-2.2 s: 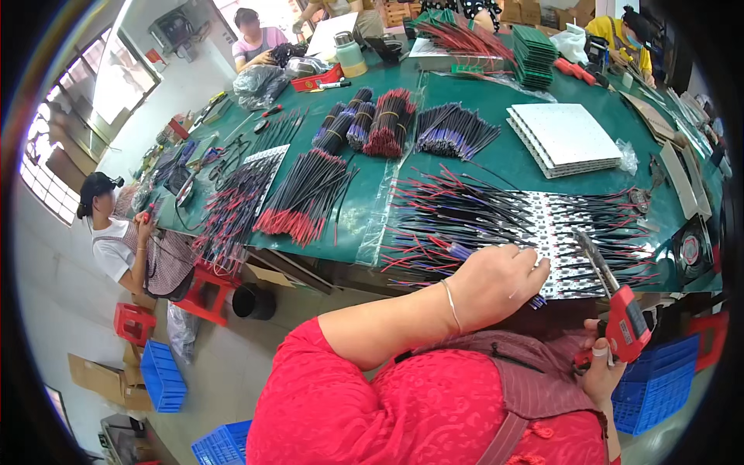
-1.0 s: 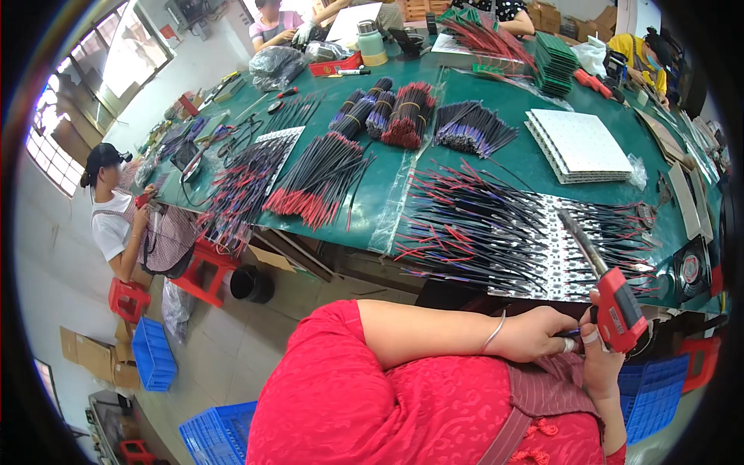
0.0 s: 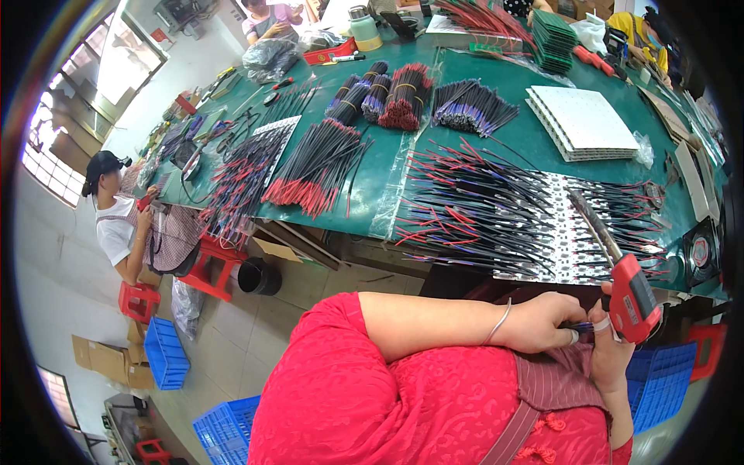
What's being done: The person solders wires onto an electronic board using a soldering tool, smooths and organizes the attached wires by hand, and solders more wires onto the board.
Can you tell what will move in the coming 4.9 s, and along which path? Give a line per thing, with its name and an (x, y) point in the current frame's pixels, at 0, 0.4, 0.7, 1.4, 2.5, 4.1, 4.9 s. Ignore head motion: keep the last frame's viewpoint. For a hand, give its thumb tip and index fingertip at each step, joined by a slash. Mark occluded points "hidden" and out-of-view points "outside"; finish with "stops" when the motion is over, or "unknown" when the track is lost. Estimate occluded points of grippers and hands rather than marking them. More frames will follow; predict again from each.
red soldering gun: (629, 293) (635, 284) (619, 283) (616, 285) (623, 291) (613, 317) (602, 313)
handful of black wires with blue tips: (578, 329) (568, 302) (555, 297) (555, 299) (547, 308) (534, 252) (535, 252)
left hand: (568, 341)/(577, 331) (564, 316)/(571, 314) (563, 313)/(571, 304) (562, 316)/(569, 309) (556, 311)/(573, 308) (535, 238)/(548, 237) (528, 238)/(549, 238)
right hand: (596, 313)/(611, 285) (602, 307)/(612, 280) (586, 308)/(592, 291) (587, 312)/(592, 297) (585, 319)/(591, 287) (586, 346)/(598, 325) (574, 343)/(592, 320)

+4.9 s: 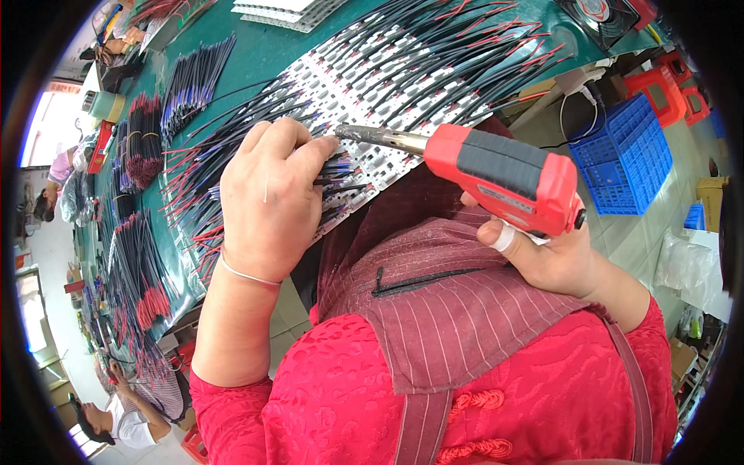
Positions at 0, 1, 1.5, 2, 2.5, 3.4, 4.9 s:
red soldering gun: (491, 174) (498, 171) (497, 173) (494, 179) (493, 179) (499, 165) (512, 167)
right hand: (477, 242)/(481, 197) (477, 239)/(476, 196) (485, 234)/(483, 184) (483, 240)/(483, 197) (477, 245)/(479, 204) (485, 229)/(482, 188) (491, 229)/(491, 190)

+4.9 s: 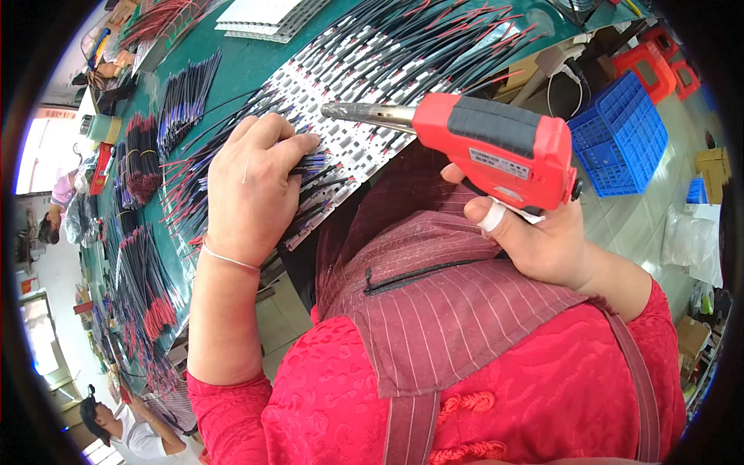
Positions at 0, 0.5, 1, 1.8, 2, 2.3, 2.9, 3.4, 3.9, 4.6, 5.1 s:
red soldering gun: (484, 145) (503, 149) (515, 150) (506, 164) (496, 165) (488, 167) (484, 169) (504, 160) (498, 163) (488, 172) (506, 164)
handful of black wires with blue tips: (306, 165) (290, 176) (310, 192) (326, 188) (330, 189) (333, 187) (336, 187) (334, 188) (316, 187) (320, 192) (323, 191)
left hand: (290, 167)/(312, 144) (269, 178)/(291, 140) (290, 188)/(305, 157) (306, 183)/(320, 161) (310, 181)/(318, 163) (300, 192)/(322, 157) (309, 183)/(321, 160) (313, 179)/(320, 163) (288, 182)/(317, 157) (307, 179)/(319, 160) (307, 180)/(321, 161)
right hand: (470, 209)/(465, 170) (487, 213)/(480, 163) (501, 211)/(490, 159) (492, 232)/(485, 188) (484, 236)/(480, 195) (477, 229)/(471, 185) (474, 232)/(466, 198) (488, 227)/(478, 176) (488, 230)/(478, 182) (476, 232)/(475, 192) (490, 230)/(481, 180)

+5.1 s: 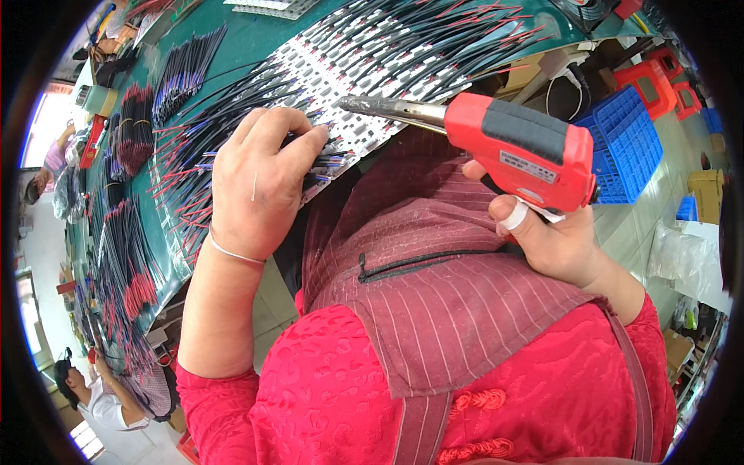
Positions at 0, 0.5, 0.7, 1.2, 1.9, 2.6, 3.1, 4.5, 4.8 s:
red soldering gun: (511, 148) (497, 150) (493, 149) (491, 149) (493, 150) (519, 147) (527, 131) (538, 115) (527, 120)
handful of black wires with blue tips: (321, 164) (310, 162) (306, 161) (301, 155) (315, 171) (288, 188) (277, 456) (264, 399) (174, 216)
left hand: (305, 152)/(322, 133) (294, 153)/(318, 132) (289, 151)/(320, 131) (289, 144)/(323, 128) (306, 162)/(328, 129) (278, 172)/(306, 139) (355, 410)/(392, 442) (318, 403)/(363, 407) (241, 229)/(291, 171)
right hand: (492, 213)/(485, 162) (483, 210)/(476, 173) (481, 209)/(474, 170) (477, 214)/(474, 179) (481, 213)/(477, 178) (496, 210)/(493, 164) (506, 191)/(498, 139) (527, 174)/(511, 152) (519, 173)/(499, 139)

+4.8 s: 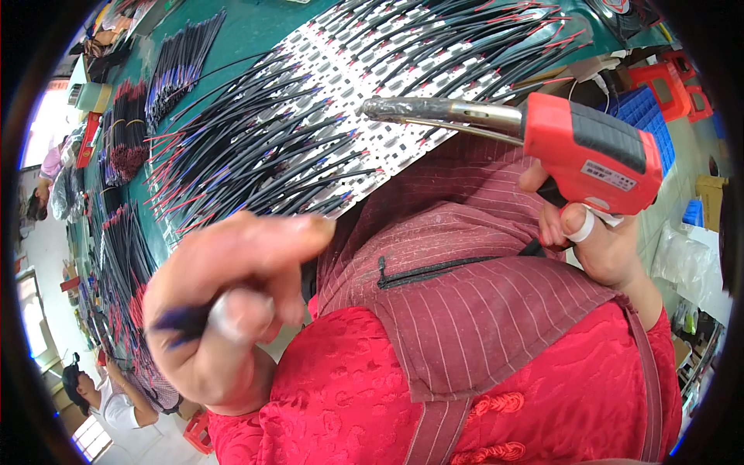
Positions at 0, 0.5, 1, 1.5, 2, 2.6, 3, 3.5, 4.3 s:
red soldering gun: (578, 149) (572, 158) (570, 164) (584, 186) (579, 182) (577, 190) (565, 192) (559, 198) (579, 192)
handful of black wires with blue tips: (186, 322) (326, 250) (294, 266) (345, 202) (348, 200) (360, 198) (367, 201) stops
left hand: (277, 328)/(331, 238) (363, 260)/(385, 245) (341, 257)/(359, 227) (316, 196)/(344, 166) (324, 193)/(353, 159) (320, 194)/(359, 156) (330, 192)/(362, 156) stops
right hand: (567, 213)/(541, 161) (552, 222)/(538, 165) (550, 225)/(538, 170) (553, 251)/(545, 192) (554, 246)/(546, 186) (547, 258)/(542, 216) (538, 254)/(535, 204) (538, 253)/(538, 212) (550, 250)/(547, 191)

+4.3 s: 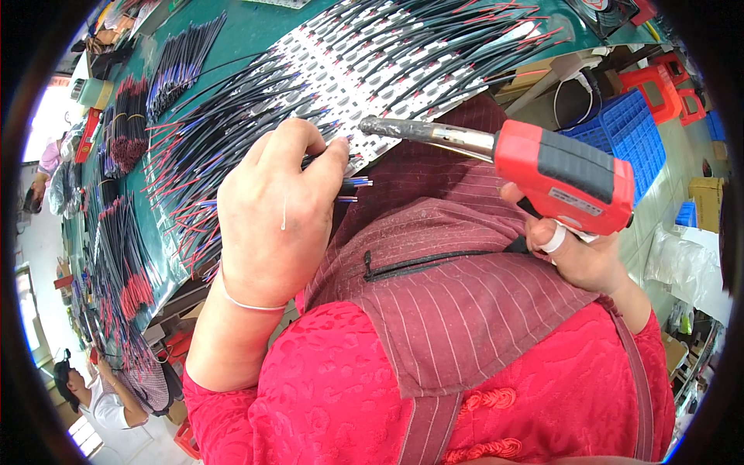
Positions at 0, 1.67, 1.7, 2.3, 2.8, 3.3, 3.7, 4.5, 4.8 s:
red soldering gun: (552, 174) (544, 173) (549, 172) (537, 171) (525, 181) (529, 178) (544, 176) (553, 169) (555, 171)
handful of black wires with blue tips: (349, 186) (348, 186) (348, 187) (339, 182) (338, 174) (340, 177) (336, 176) (304, 228) (334, 190)
left hand: (314, 177)/(342, 146) (316, 174)/(342, 151) (315, 175)/(341, 151) (320, 167)/(338, 147) (315, 169)/(337, 147) (314, 171)/(339, 145) (310, 174)/(339, 142) (292, 202)/(307, 140) (304, 193)/(331, 157)
right hand: (527, 232)/(520, 175) (519, 239)/(515, 182) (521, 238)/(519, 180) (516, 233)/(512, 179) (509, 241)/(504, 201) (500, 247)/(499, 201) (521, 240)/(522, 177) (528, 229)/(525, 178) (527, 231)/(526, 181)

